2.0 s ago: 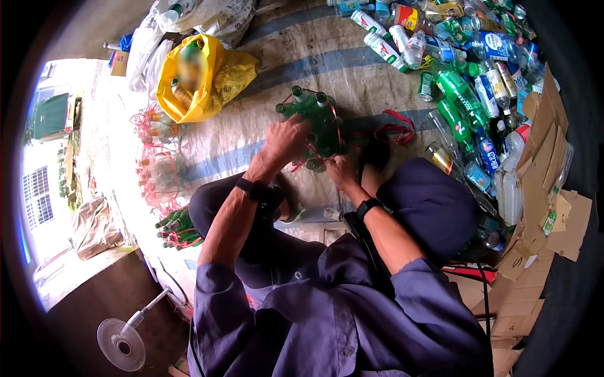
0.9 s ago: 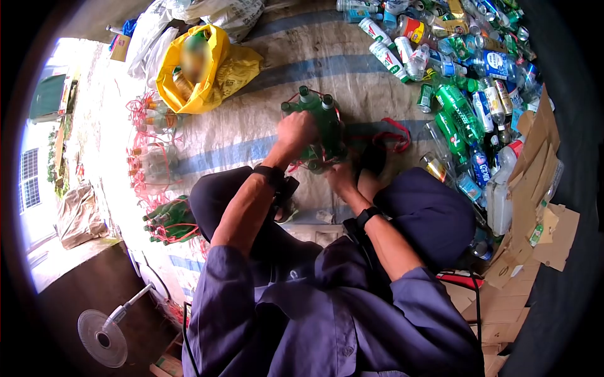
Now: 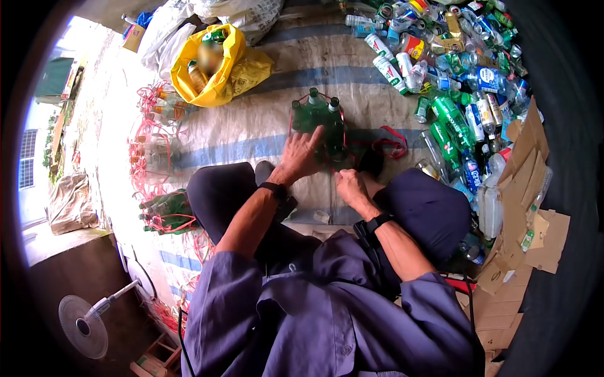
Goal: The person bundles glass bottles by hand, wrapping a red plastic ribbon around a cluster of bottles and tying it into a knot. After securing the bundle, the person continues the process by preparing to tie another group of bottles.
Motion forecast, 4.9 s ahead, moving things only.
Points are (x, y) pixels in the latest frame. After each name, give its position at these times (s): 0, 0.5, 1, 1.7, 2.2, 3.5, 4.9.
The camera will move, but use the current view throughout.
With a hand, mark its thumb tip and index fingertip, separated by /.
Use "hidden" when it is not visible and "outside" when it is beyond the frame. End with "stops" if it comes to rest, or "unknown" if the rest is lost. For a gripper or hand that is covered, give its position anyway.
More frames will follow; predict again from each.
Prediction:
red plastic ribbon: (334, 169) (331, 173) (331, 174) (330, 178) (341, 156) (343, 137) (340, 136)
left hand: (325, 157)/(322, 124) (321, 154)/(320, 124) (321, 153)/(320, 124) (321, 153)/(326, 127) (320, 153)/(324, 127) (332, 141)/(336, 133) (332, 136)/(332, 137)
right hand: (336, 171)/(341, 176) (334, 178)/(338, 184) (335, 180)/(339, 185) (332, 184)/(337, 189) (351, 154)/(356, 158) (338, 136)/(352, 143) (339, 134)/(345, 139)

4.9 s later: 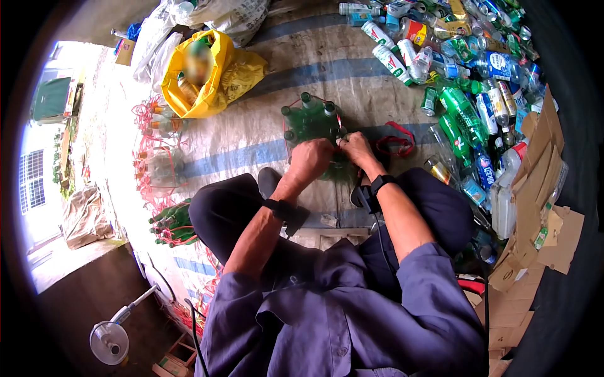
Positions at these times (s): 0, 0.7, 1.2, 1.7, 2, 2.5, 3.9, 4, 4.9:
red plastic ribbon: (338, 144) (329, 149) (332, 147) (341, 148) (343, 145) (342, 139) (338, 138) (334, 138) (341, 121)
left hand: (328, 148)/(328, 148) (308, 145)/(307, 143) (303, 142)/(307, 139) (333, 160)/(337, 144) (340, 162)/(340, 141) (338, 159)/(338, 140) (331, 161)/(330, 146) stops
right hand: (337, 140)/(346, 144) (340, 138)/(346, 142) (342, 140)/(348, 145) (343, 147)/(349, 151) (345, 141)/(353, 148) (347, 136)/(354, 143) (346, 128)/(354, 129) (342, 130)/(349, 130) (345, 111)/(352, 113)

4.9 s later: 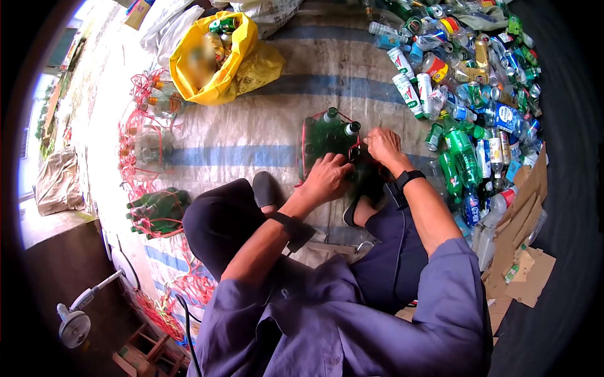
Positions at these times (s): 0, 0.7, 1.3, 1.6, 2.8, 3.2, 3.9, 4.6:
bundle of green glass bottles: (330, 143) (329, 136) (329, 135) (332, 136) (335, 137) (339, 141) (346, 147) (345, 149)
left hand: (347, 180)/(351, 166) (353, 159)/(350, 160) (351, 157)/(348, 156) (352, 156)/(350, 156) (352, 159)/(352, 159) (353, 146)/(355, 136) (359, 133)/(359, 131) (355, 144)/(357, 140)
right hand: (367, 136)/(372, 139) (362, 139)/(368, 141) (361, 135)/(366, 136) (353, 139)/(364, 140) (354, 138)/(361, 146) (357, 139)/(363, 145) (357, 139)/(362, 142) (362, 143)/(363, 143)

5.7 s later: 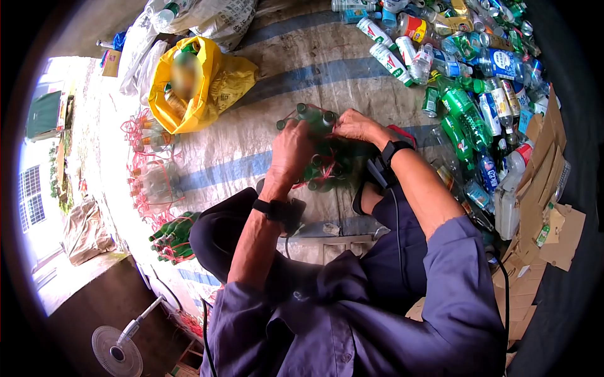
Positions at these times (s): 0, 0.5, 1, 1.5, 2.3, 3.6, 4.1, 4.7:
bundle of green glass bottles: (319, 148) (317, 147) (315, 147) (315, 147) (316, 147) (308, 143) stops
red plastic ribbon: (327, 135) (327, 134) (327, 132) (327, 132) (329, 133) (342, 124) (345, 123) (347, 126)
left hand: (309, 133)/(308, 128) (303, 126)/(309, 121) (294, 126)/(301, 123) (294, 126)/(301, 124) (301, 138)/(302, 127) (329, 151)/(340, 136) (325, 153)/(330, 134) (324, 152)/(328, 128)
right hand: (334, 132)/(340, 129) (334, 129)/(338, 127) (339, 129)/(341, 131) (337, 128)/(341, 128) (339, 129)/(343, 129) (343, 117)/(353, 119) (349, 115)/(357, 117) (354, 116)/(365, 119)

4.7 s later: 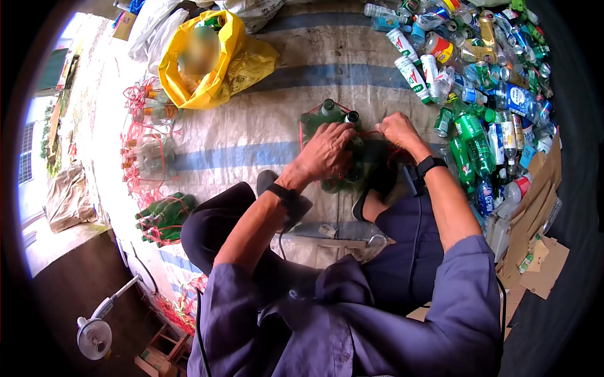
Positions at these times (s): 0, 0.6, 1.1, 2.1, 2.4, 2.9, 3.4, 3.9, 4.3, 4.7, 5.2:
bundle of green glass bottles: (330, 140) (333, 143) (335, 149) (334, 149) (329, 144) (335, 146) (324, 136) (323, 126) stops
red plastic ribbon: (368, 132) (368, 132) (364, 134) (363, 141) (360, 149) (366, 148) (368, 126) (365, 114) stops
left hand: (347, 155)/(356, 132) (351, 149)/(354, 133) (337, 168)/(318, 133) (313, 168)/(306, 164) (297, 148)/(294, 143) (306, 148)/(304, 130) (349, 146)/(352, 135) (351, 127)/(354, 122) (350, 124)/(358, 118) (349, 128)/(355, 125) (352, 129)/(357, 124)
right hand: (377, 123)/(386, 129) (378, 125)/(387, 129) (381, 123)/(390, 127) (382, 136)/(391, 139) (380, 154)/(388, 156) (384, 147)/(393, 148) (381, 115)/(385, 116) (370, 109)/(372, 111) (365, 115)/(366, 114) stops

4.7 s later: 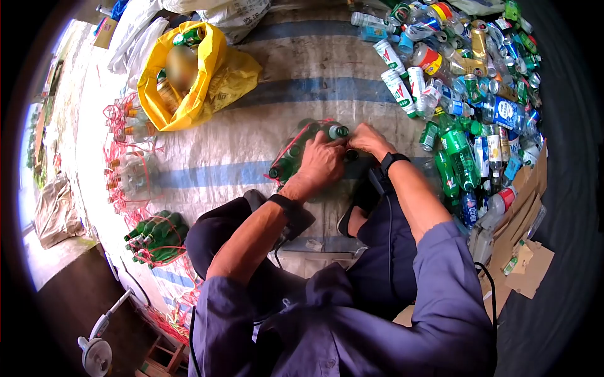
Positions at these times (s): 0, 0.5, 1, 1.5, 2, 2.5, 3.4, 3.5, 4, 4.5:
bundle of green glass bottles: (310, 154) (309, 154) (310, 155) (309, 162) (316, 167) (317, 164) (311, 169) (311, 169) (312, 177) (317, 172)
red plastic ribbon: (347, 139) (347, 141) (348, 138) (346, 145) (340, 153) (341, 147) (345, 145) (347, 146) (354, 163) (370, 157)
left hand: (335, 157)/(341, 153) (338, 157)/(343, 152) (341, 154)/(346, 148) (339, 157)/(336, 154) (316, 154)/(315, 153) (313, 153)/(315, 150) (327, 194)/(323, 173) (324, 194)/(321, 175) (305, 202)/(317, 183) (346, 187)/(367, 164)
right hand: (350, 142)/(357, 139) (350, 138)/(356, 137) (347, 140)/(348, 135) (354, 143)/(349, 141) (357, 145)/(360, 145) (362, 139)/(366, 141) (368, 132)/(375, 132) (371, 135)/(377, 135) (378, 152)/(383, 153) (382, 150)/(382, 149)

